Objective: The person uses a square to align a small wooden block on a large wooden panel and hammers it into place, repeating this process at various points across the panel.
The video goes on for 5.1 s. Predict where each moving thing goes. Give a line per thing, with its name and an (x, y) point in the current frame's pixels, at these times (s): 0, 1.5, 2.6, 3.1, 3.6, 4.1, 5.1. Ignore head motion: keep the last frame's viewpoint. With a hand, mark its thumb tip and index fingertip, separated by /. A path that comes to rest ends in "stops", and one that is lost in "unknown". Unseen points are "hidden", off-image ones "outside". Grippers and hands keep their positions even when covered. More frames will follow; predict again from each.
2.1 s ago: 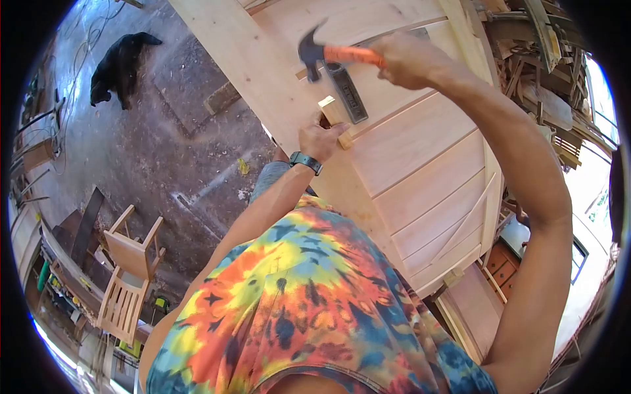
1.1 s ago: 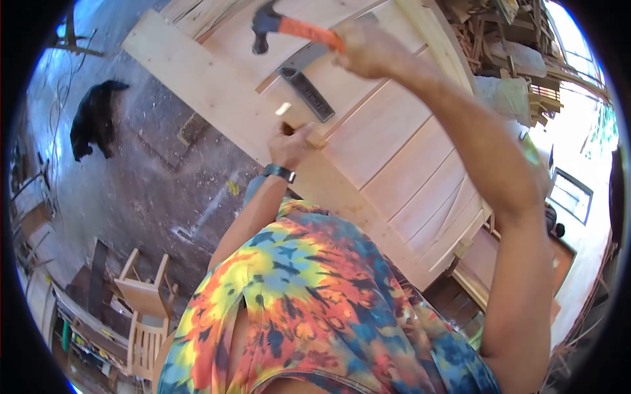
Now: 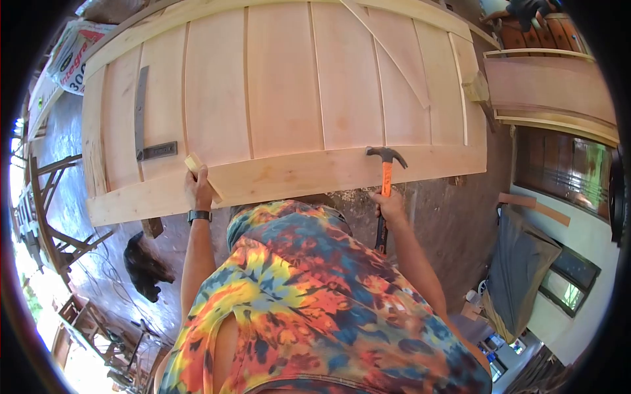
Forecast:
orange-handled claw hammer: (385, 187) (292, 110) hidden (128, 117) (350, 132) (378, 164) (366, 162)
small wooden block: (202, 177) (220, 154) hidden (221, 157) (203, 200) (286, 94) (278, 106)
left hand: (204, 166)/(203, 172) (223, 146)/(218, 148) unknown
right hand: (371, 194)/(376, 194) (295, 131)/(305, 126) unknown

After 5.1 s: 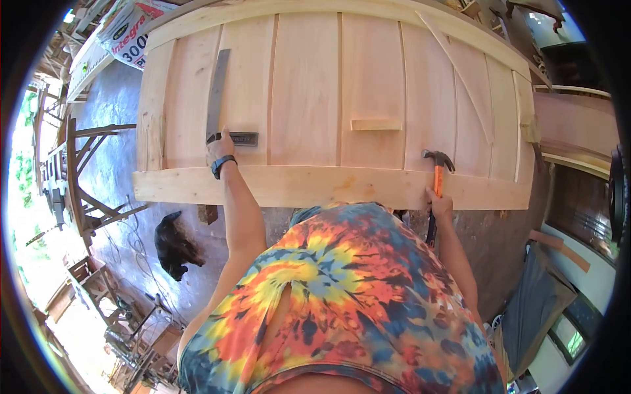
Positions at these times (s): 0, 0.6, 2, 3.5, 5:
metal try square: (214, 118) (221, 104) (349, 92) (402, 136) (406, 133)
left hand: (226, 126)/(213, 145) (230, 118)/(217, 111) (338, 125)/(343, 117) (391, 168)/(390, 153) (373, 153)/(369, 136)

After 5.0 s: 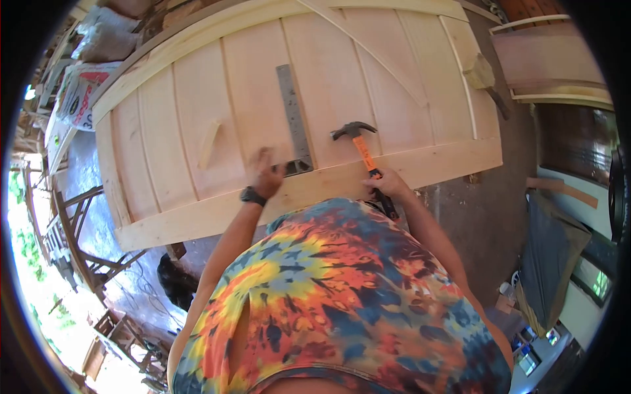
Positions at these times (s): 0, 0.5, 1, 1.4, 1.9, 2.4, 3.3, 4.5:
orange-handled claw hammer: (371, 165) (372, 168) (375, 101) (379, 40) (351, 29) (362, 25) (391, 112) (388, 173)
small wooden block: (210, 143) (219, 123) outside outside outside outside outside (268, 195)
left hand: (280, 163)/(269, 148) (218, 130)/(206, 126) (312, 44)/(319, 34) (312, 11)/(310, 2) (311, 12)/(310, 6) (310, 12)/(310, 5) (312, 24)/(312, 15) (283, 173)/(283, 165)
right hand: (363, 181)/(368, 182) (365, 182)/(374, 186) (363, 119)/(370, 126) (363, 53)/(368, 56) (347, 31)/(352, 33) (352, 35)/(357, 35) (380, 122)/(385, 121) (376, 182)/(381, 183)

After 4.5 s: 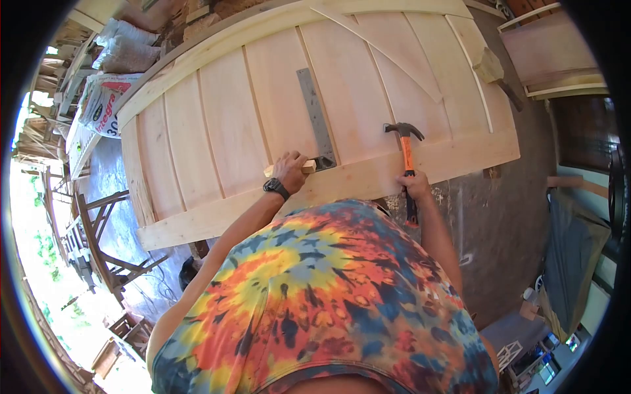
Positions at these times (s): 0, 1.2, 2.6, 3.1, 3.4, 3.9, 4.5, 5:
orange-handled claw hammer: (408, 167) (410, 167) (458, 151) (459, 153) (458, 153) (458, 152) (458, 151) (472, 154)
small wooden block: (293, 168) (311, 158) (356, 148) (369, 152) (371, 150) (370, 141) (369, 141) (378, 130)
metal try square: (319, 133) (318, 132) (373, 117) (388, 119) (390, 119) (388, 117) stops
left hand: (306, 170)/(307, 162) (322, 167)/(314, 152) (367, 154)/(366, 143) (379, 153)/(382, 142) (379, 152)/(383, 141) (376, 140)/(372, 138) (375, 141)/(371, 140) (381, 135)/(378, 133)
right hand: (397, 177)/(402, 178) (397, 176)/(401, 178) (451, 161)/(454, 164) (451, 161)/(455, 163) (451, 161)/(454, 162) (450, 161)/(454, 163) (450, 161)/(454, 163) (463, 158)/(465, 160)

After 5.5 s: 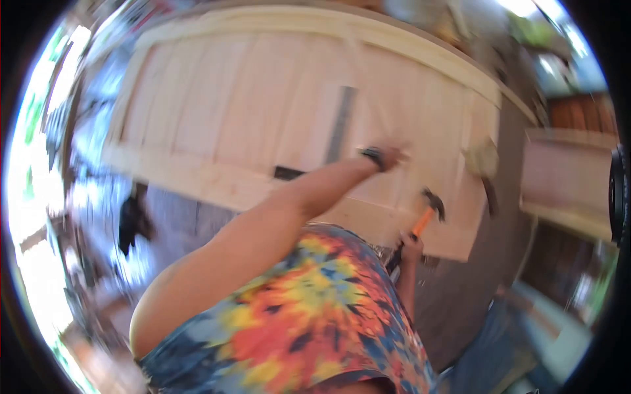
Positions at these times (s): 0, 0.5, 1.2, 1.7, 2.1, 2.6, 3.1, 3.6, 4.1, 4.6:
orange-handled claw hammer: (417, 230) (418, 226) (417, 227) (416, 231) (416, 231) (428, 232) (432, 227) stops
small wooden block: (389, 155) (384, 151) (260, 151) (298, 176) (293, 165) (278, 139) (331, 169) (370, 196) stops
metal try square: (335, 143) (335, 143) (335, 143) (335, 143) (335, 143) (335, 143) (358, 145) (399, 174) stops
long thin wooden strip: (367, 89) (368, 80) (293, 87) (291, 79) stops
left hand: (396, 163)/(403, 159) (404, 167)/(406, 151) (273, 157)/(279, 153) (301, 181)/(303, 172) (299, 173)/(295, 164) (293, 150)/(285, 144) (331, 178)/(335, 165) (372, 203)/(378, 193) stops
right hand: (402, 231)/(406, 236) (404, 228)/(405, 233) (405, 229)/(406, 233) (404, 228)/(404, 234) (403, 229)/(405, 234) (416, 235)/(420, 239) (422, 234)/(427, 236) stops

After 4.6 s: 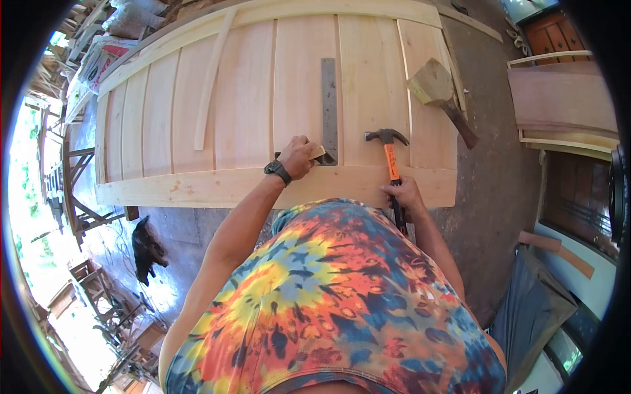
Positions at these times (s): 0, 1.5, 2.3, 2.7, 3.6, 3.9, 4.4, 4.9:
orange-handled claw hammer: (393, 176) (390, 153) (217, 117) (206, 126) (167, 116) (188, 117) (333, 100) (416, 188)
small wooden block: (311, 154) (246, 150) (244, 163) (247, 163) (245, 163) (245, 164) (215, 186) (233, 185)
metal try square: (329, 128) (371, 103) stops
left hand: (315, 162)/(317, 151) (244, 141)/(245, 136) (241, 157)/(241, 155) (247, 159)/(249, 158) (247, 160)/(248, 159) (246, 160)/(248, 159) (220, 178)/(221, 173) (313, 145)/(301, 124)
right hand: (383, 187)/(390, 187) (378, 173)/(388, 171) (222, 121)/(218, 114) (203, 125)/(205, 125) (169, 110)/(168, 111) (182, 123)/(182, 124) (328, 112)/(334, 109) (402, 199)/(406, 198)

